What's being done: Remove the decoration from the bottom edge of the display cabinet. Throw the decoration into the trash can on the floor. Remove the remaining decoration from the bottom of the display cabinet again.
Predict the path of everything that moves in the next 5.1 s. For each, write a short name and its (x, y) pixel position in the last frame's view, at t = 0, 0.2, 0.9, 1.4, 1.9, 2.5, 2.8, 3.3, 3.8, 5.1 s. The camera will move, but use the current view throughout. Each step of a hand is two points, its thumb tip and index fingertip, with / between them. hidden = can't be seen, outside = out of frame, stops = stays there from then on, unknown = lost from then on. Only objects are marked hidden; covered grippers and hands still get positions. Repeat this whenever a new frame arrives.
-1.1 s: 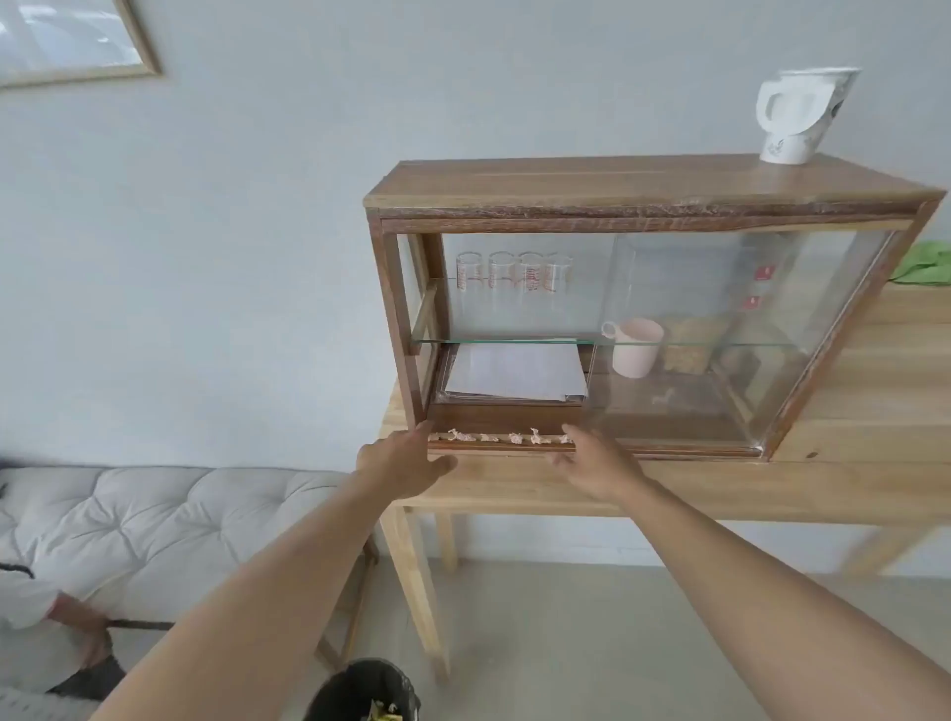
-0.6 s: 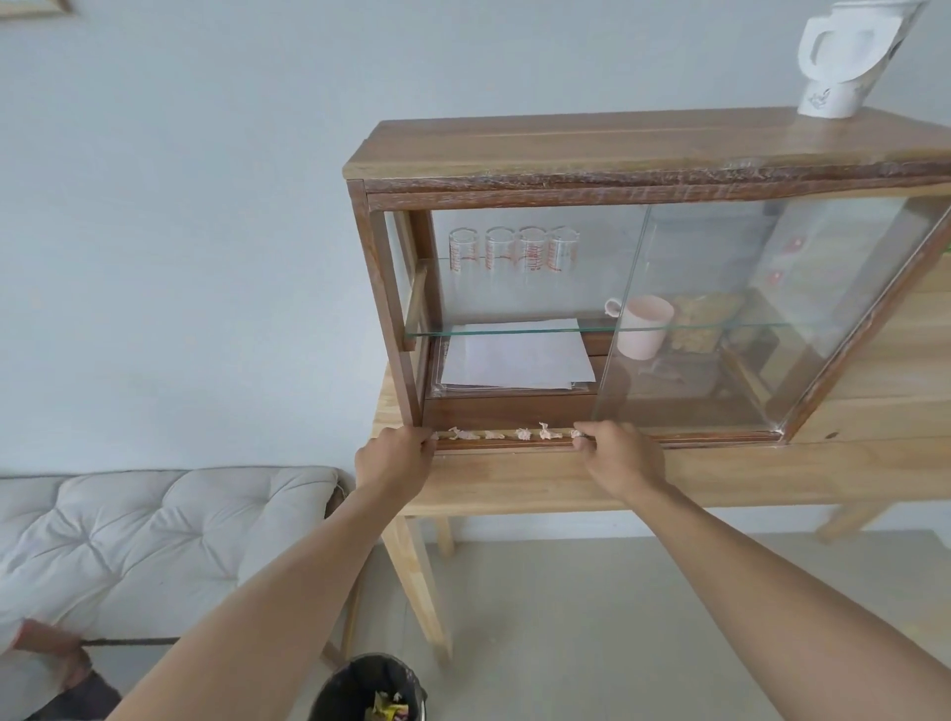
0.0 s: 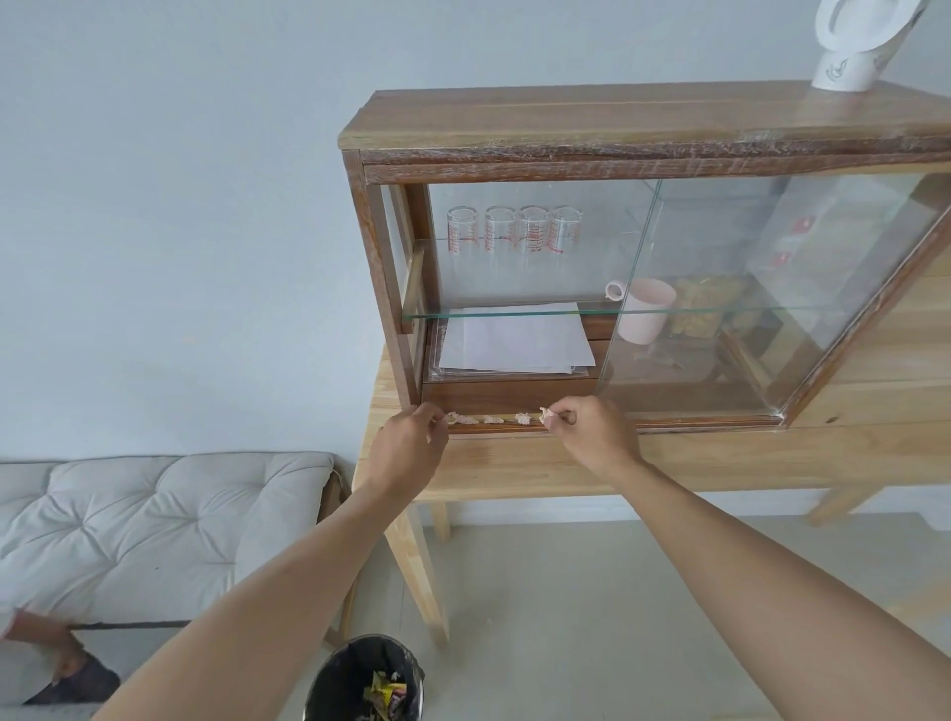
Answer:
crumpled white paper decoration: (449, 419) (451, 419) (345, 531) (296, 654) (343, 714) hidden hidden hidden hidden hidden
crumpled white paper decoration: (550, 415) (552, 416) (420, 516) (348, 640) (379, 695) hidden hidden hidden hidden hidden
small white paper decoration wad: (523, 419) (523, 419) (523, 419) (523, 419) (523, 419) (523, 419) (523, 419) (523, 419) (523, 418) (526, 471)
left hand: (439, 418)/(440, 421) (448, 422)/(447, 421) (357, 522)/(357, 528) (296, 648)/(299, 653) (339, 716)/(339, 713) (307, 642)/(305, 628) (325, 541)/(320, 515) (444, 448)/(443, 418) (455, 422)/(462, 422) (471, 446)/(474, 446)
right hand: (547, 415)/(546, 422) (553, 415)/(553, 423) (418, 518)/(423, 525) (344, 636)/(354, 638) (375, 700)/(387, 691) (348, 619)/(360, 602) (376, 530)/(383, 520) (512, 440)/(513, 434) (533, 428)/(520, 416) (533, 481)/(534, 486)

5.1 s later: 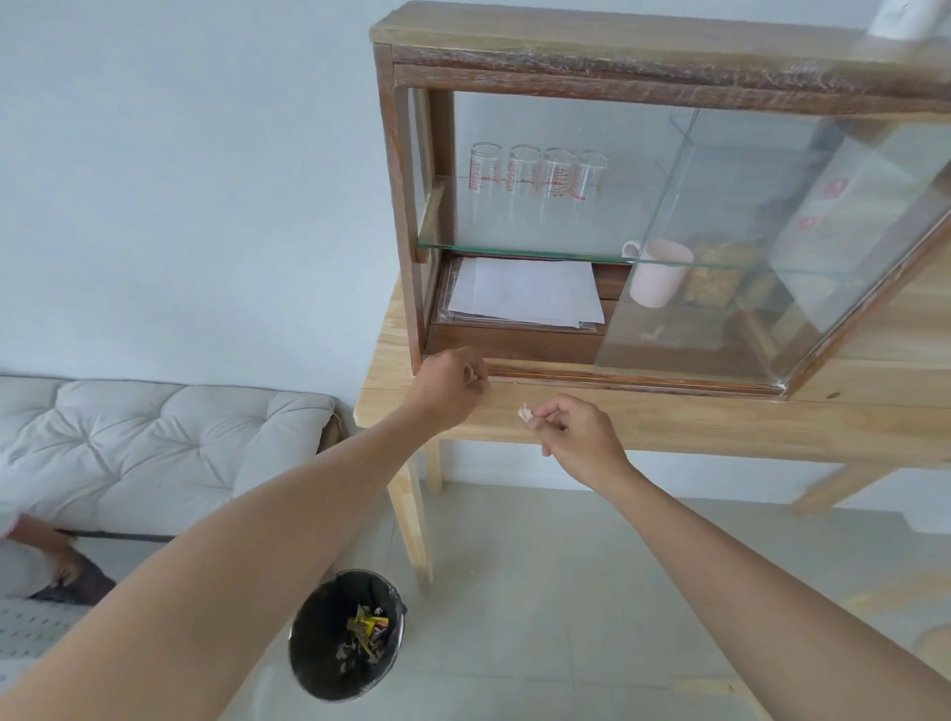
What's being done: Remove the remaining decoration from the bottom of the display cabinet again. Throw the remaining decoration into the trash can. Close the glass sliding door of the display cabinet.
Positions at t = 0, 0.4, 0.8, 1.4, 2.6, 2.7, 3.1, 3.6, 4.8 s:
twisted white paper decoration scraps: (473, 373) (354, 476) (298, 602) hidden hidden hidden hidden hidden hidden
small white paper decoration wad: (526, 413) (408, 484) (360, 578) hidden hidden hidden hidden hidden hidden
glass sliding cabinet door: (758, 253) (758, 253) (758, 253) (758, 253) (758, 253) (758, 253) (765, 255) (713, 252) (556, 241)
left hand: (474, 383)/(477, 384) (358, 478)/(355, 479) (305, 598)/(304, 601) (309, 629)/(293, 609) (419, 331)/(384, 281) (436, 320)/(396, 261) (447, 319)/(399, 241) (442, 327)/(406, 245) (428, 346)/(411, 251)
right hand: (532, 422)/(533, 426) (409, 484)/(419, 492) (366, 578)/(365, 584) (352, 606)/(362, 585) (582, 305)/(575, 328) (606, 284)/(603, 313) (669, 276)/(678, 220) (602, 281)/(639, 201) (450, 267)/(452, 182)

